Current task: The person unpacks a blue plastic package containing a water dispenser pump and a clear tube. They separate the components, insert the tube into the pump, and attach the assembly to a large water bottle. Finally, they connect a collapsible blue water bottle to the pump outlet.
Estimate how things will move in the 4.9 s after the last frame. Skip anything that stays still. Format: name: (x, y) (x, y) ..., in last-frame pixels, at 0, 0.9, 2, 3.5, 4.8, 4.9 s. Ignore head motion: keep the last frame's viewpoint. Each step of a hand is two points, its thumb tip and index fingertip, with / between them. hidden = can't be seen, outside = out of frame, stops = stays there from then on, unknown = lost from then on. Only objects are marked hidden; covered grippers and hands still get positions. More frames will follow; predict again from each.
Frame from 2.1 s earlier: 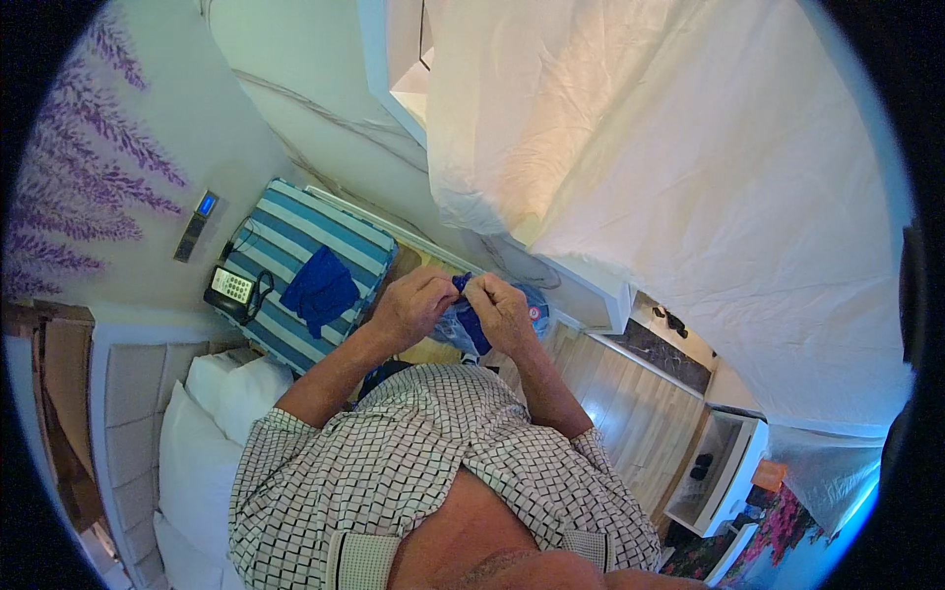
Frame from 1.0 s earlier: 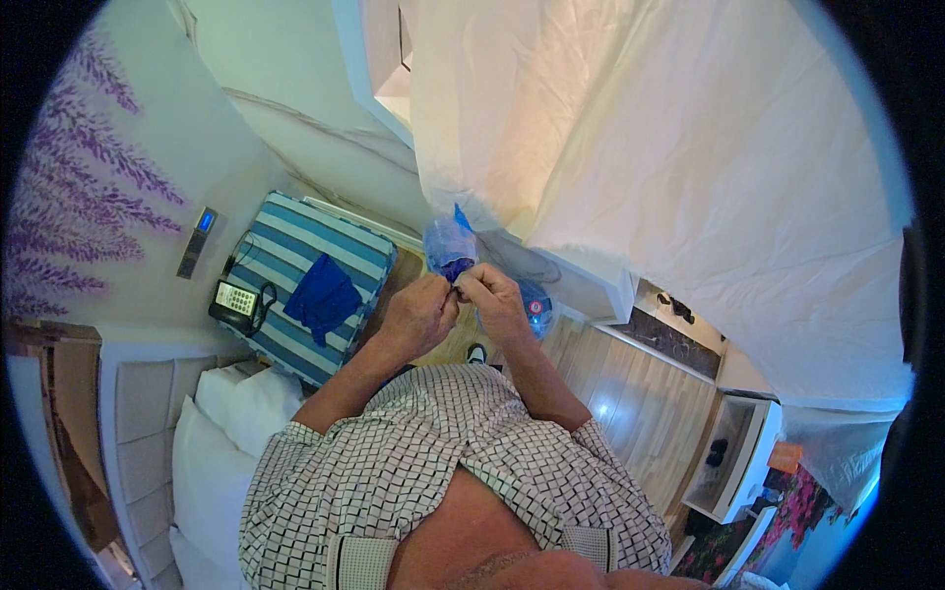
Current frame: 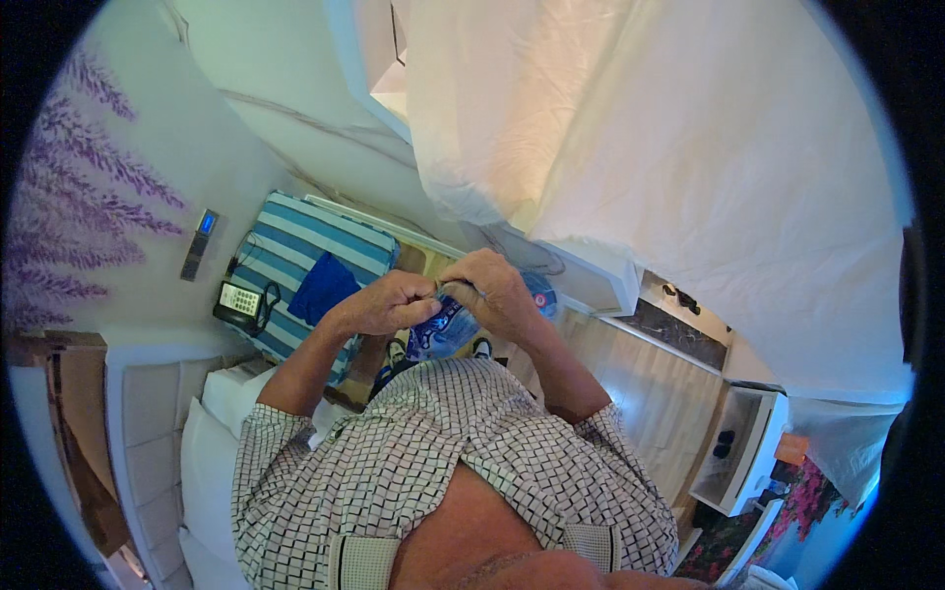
blue printed plastic package: (442, 324) (449, 291) (421, 274) (399, 263) (445, 304) (447, 311)
blue ribbed water pump: hidden (454, 300) hidden (406, 278) hidden hidden
left hand: (435, 309)/(416, 311) (410, 259)/(411, 254) (388, 260)/(400, 255) (365, 231)/(372, 231) (430, 297)/(430, 288) (433, 302)/(434, 292)
right hand: (453, 289)/(453, 274) (488, 255)/(487, 244) (471, 249)/(467, 246) (495, 251)/(492, 236) (459, 282)/(462, 270) (456, 291)/(458, 279)

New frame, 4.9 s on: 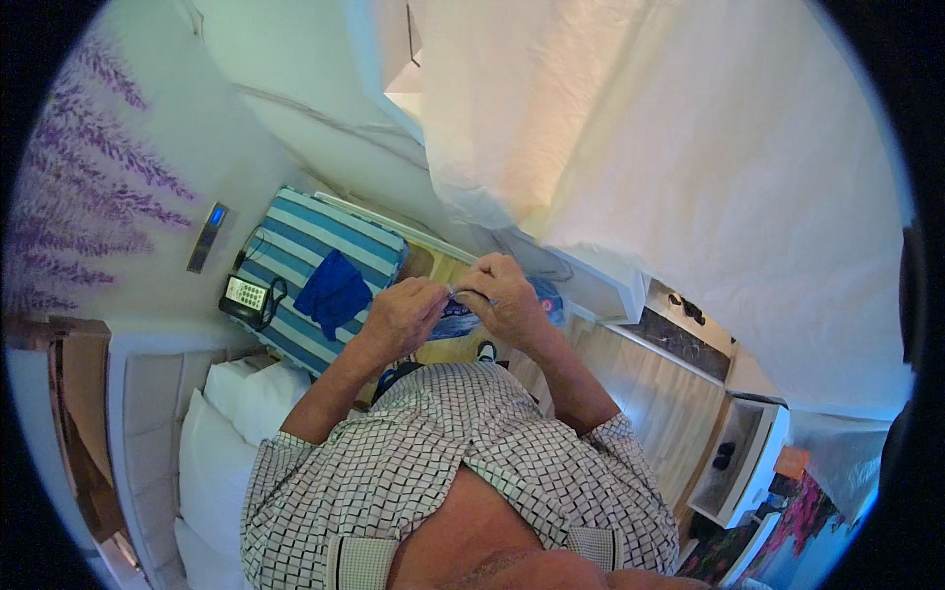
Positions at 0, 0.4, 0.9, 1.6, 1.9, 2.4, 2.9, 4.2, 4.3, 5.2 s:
blue printed plastic package: (455, 314) (449, 326) (441, 340) (464, 316) (469, 315) (483, 295) (471, 313) (506, 254) (503, 253) (458, 321)
left hand: (442, 305)/(442, 294) (437, 313)/(439, 302) (444, 319)/(451, 306) (460, 252)/(465, 251) (461, 248)/(468, 247) (465, 263)/(462, 254) (454, 257)/(465, 264) (474, 254)/(474, 249) (468, 252)/(469, 245) (447, 275)/(453, 286)
right hand: (465, 294)/(467, 282) (466, 306)/(467, 299) (468, 315)/(468, 308) (477, 253)/(479, 248) (478, 251)/(482, 245) (483, 254)/(489, 250) (478, 257)/(483, 256) (577, 205)/(562, 197) (577, 215)/(562, 213) (467, 322)/(474, 316)

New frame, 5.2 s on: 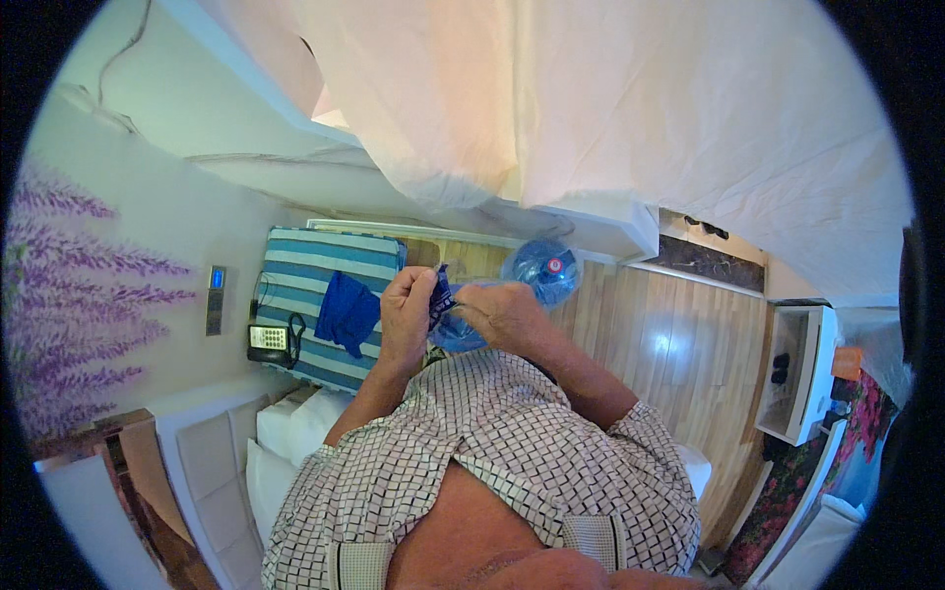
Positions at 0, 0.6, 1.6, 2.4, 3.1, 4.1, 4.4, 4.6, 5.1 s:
blue printed plastic package: (452, 316) (469, 313) (437, 299) (438, 316) (450, 317) (468, 308) (479, 338) (476, 343) (484, 349)
blue ribbed water pump: hidden hidden (439, 299) (457, 313) (463, 325) (530, 182) (466, 242) (473, 264) (458, 276)
left hand: (427, 273)/(437, 281) (440, 309)/(433, 321) (359, 264)/(371, 275) (381, 262)/(389, 276) (403, 272)/(413, 283) (364, 260)/(384, 261) (404, 261)/(419, 271) (398, 289)/(406, 304) (426, 360)/(429, 340)
right hand: (460, 315)/(467, 306) (464, 349)/(466, 344) (479, 355)/(477, 347) (472, 356)/(468, 337) (475, 333)/(468, 315) (544, 218)/(556, 205) (494, 278)/(494, 257) (498, 296)/(496, 280) (499, 288)/(488, 293)

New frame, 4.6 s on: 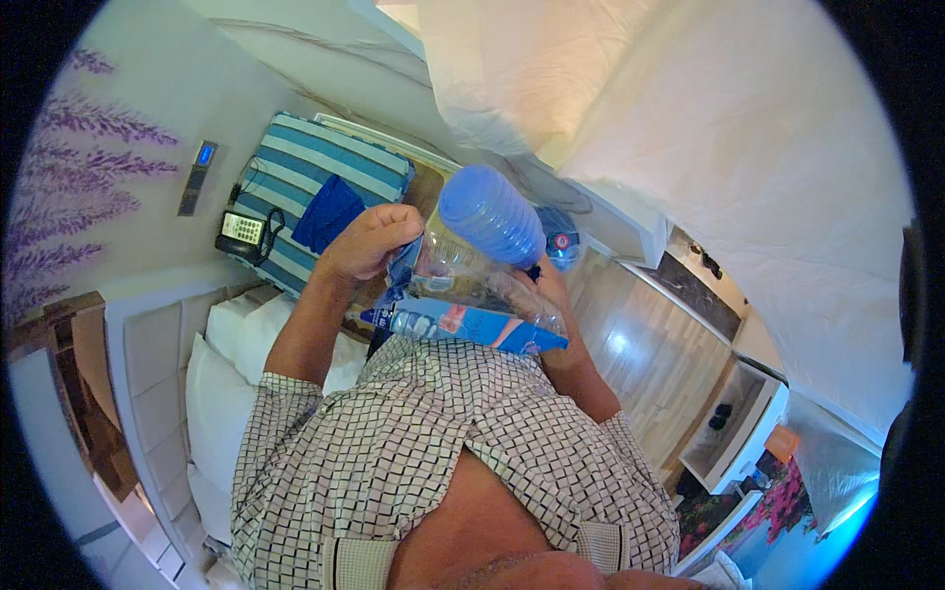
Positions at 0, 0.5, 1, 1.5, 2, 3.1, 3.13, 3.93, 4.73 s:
blue printed plastic package: (465, 298) (472, 306) (456, 302) (421, 250) (343, 241) (426, 244) stops
blue ribbed water pump: (492, 218) (477, 227) (460, 228) (519, 181) (477, 193) (499, 276) (500, 275) (488, 268) (401, 183)
clear plastic tubes: hidden hidden hidden hidden hidden (402, 293) (406, 292) (416, 280) (347, 211)
bent translucent spout tube: hidden hidden hidden hidden hidden (394, 253) (401, 251) (408, 242) (334, 194)
left hand: (417, 225)/(418, 243) (422, 310)/(431, 289) (453, 318)/(461, 302) (426, 298)/(437, 263) (354, 285)/(347, 264) (400, 294)/(416, 286) (404, 292)/(420, 285) (412, 287)/(429, 278) (353, 214)/(356, 215)
right hand: (507, 260)/(509, 242) (515, 255)/(500, 254) (514, 244)/(496, 252) (566, 207)/(552, 208) (537, 206)/(521, 209) (542, 298)/(540, 302) (544, 297)/(542, 300) (512, 293)/(522, 284) (421, 197)/(430, 184)

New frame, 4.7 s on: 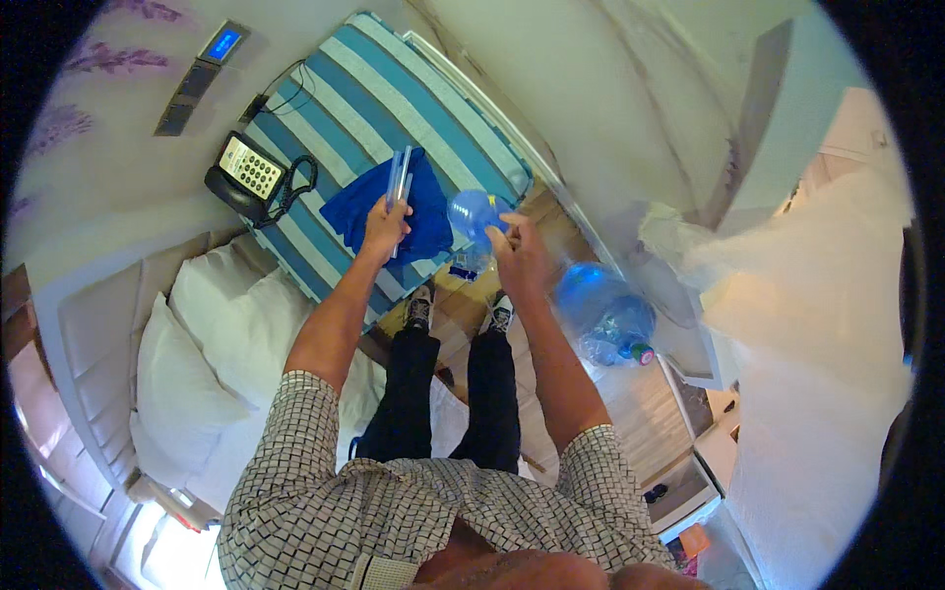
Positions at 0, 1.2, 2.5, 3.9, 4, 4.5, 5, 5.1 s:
blue ribbed water pump: (478, 215) (463, 190) stops
clear plastic tubes: (399, 195) (397, 197) (387, 179) (490, 380) (511, 405) (524, 526) (488, 577) (489, 583)
clear straight tube: hidden hidden hidden hidden hidden (618, 482) (761, 451) (762, 467)
bent translucent spout tube: (393, 180) (368, 170) stops
left hand: (405, 202)/(408, 201) (402, 255)/(394, 244) (391, 202)/(376, 194) (465, 438)/(477, 405) (482, 455)/(495, 423) (515, 555)/(548, 514) outside/(510, 554) outside/(514, 562)
right hand: (492, 236)/(507, 223) (483, 213)/(493, 191) (490, 251)/(491, 245) (649, 485)/(620, 453) (672, 549)/(655, 509) (798, 558)/(774, 532) (879, 377)/(884, 379) (878, 395)/(884, 399)

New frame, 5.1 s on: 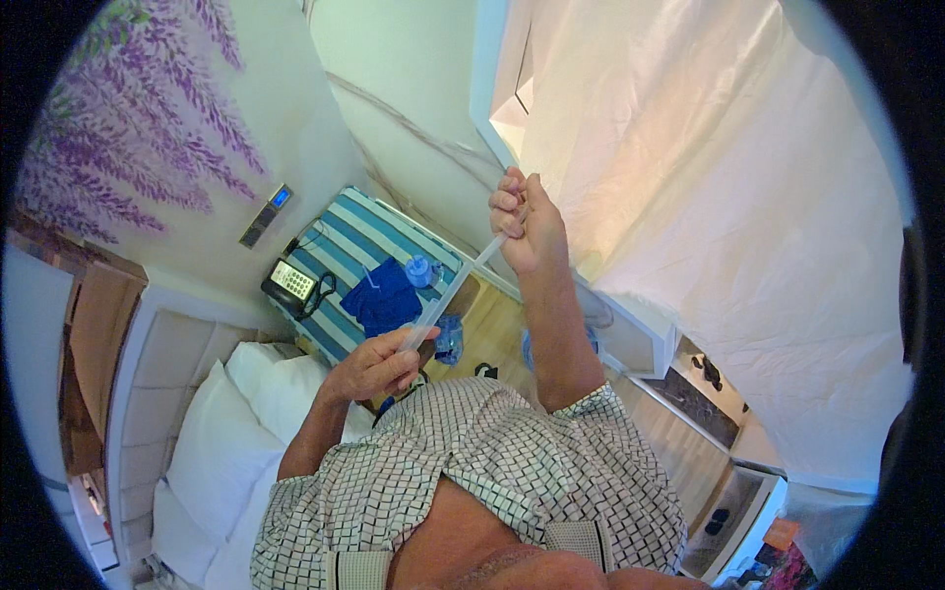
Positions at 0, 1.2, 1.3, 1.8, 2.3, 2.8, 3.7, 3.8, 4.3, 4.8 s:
clear plastic tubes: (418, 327) (403, 315) (398, 315) (386, 320) (401, 316) (417, 318) (402, 307) (403, 308) (417, 314) (413, 293)
clear straight tube: (503, 233) (461, 247) (459, 246) (461, 235) (474, 232) (479, 236) (465, 235) (464, 236) (459, 243) (467, 232)
left hand: (414, 357)/(434, 333) (414, 332)/(427, 315) (412, 332)/(425, 314) (403, 332)/(418, 310) (419, 330)/(430, 308) (437, 331)/(446, 310) (422, 318)/(440, 309) (425, 319)/(433, 305) (425, 319)/(421, 298) (428, 303)/(453, 308)
right hand: (533, 174)/(510, 171) (484, 187)/(449, 187) (483, 188)/(448, 191) (477, 198)/(460, 213) (484, 199)/(471, 206) (483, 214)/(472, 225) (447, 265)/(444, 271) (447, 265)/(444, 272) (437, 276)/(435, 281) (470, 217)/(450, 237)

